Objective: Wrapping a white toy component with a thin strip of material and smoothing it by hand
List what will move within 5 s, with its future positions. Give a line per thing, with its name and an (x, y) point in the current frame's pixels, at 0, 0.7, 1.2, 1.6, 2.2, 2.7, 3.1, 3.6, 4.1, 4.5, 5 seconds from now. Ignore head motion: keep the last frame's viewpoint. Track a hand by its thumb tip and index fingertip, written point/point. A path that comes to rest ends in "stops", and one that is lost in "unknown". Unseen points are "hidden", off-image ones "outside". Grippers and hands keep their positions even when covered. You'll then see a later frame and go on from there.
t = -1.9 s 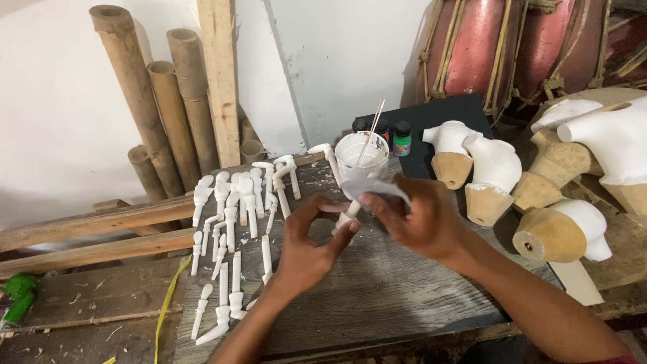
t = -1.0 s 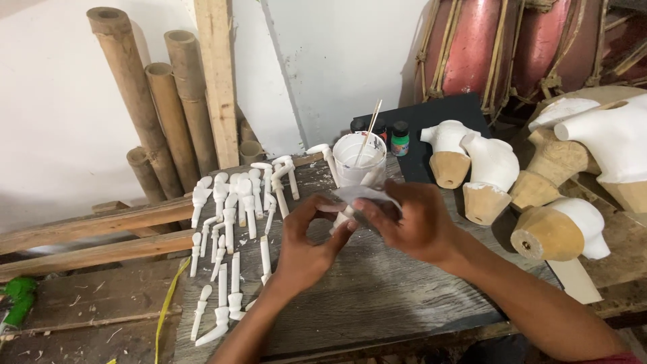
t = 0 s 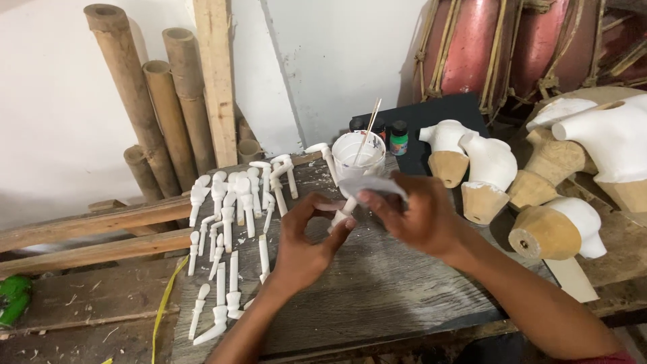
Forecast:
grey sandpaper strip: (370, 186) (376, 181) (367, 190) (364, 196) (368, 189) (371, 184) (361, 199) (373, 185) (366, 194) (367, 193) (362, 199)
right hand: (355, 199)/(380, 207) (366, 194)/(392, 207) (357, 197)/(386, 211) (353, 204)/(381, 214) (360, 196)/(390, 210) (362, 195)/(385, 212) (353, 206)/(386, 216) (366, 191)/(395, 208) (354, 200)/(383, 212) (359, 199)/(390, 212) (350, 206)/(380, 214)

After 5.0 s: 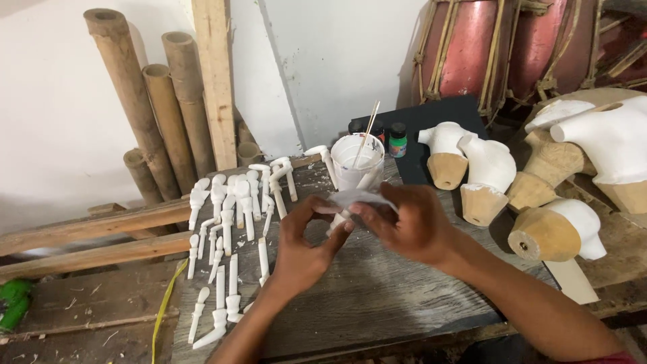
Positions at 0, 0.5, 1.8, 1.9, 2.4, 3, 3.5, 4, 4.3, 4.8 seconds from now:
grey sandpaper strip: (361, 199) (371, 182) (367, 184) (363, 194) (369, 186) (365, 192) (369, 186) (372, 189) (370, 189) (363, 193)
right hand: (348, 207)/(379, 215) (356, 194)/(382, 204) (357, 198)/(385, 210) (356, 203)/(386, 212) (363, 197)/(394, 211) (360, 204)/(380, 207) (363, 199)/(389, 202) (360, 200)/(390, 213) (359, 200)/(388, 214) (350, 204)/(378, 212)

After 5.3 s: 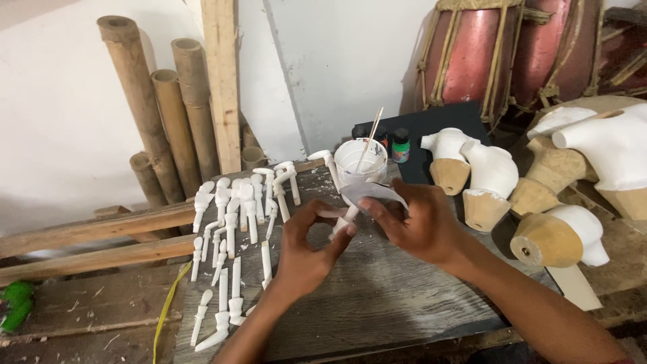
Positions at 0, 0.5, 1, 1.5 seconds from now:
right hand: (363, 203)/(395, 215) (365, 209)/(372, 211) (359, 212)/(377, 213) (363, 208)/(381, 214)

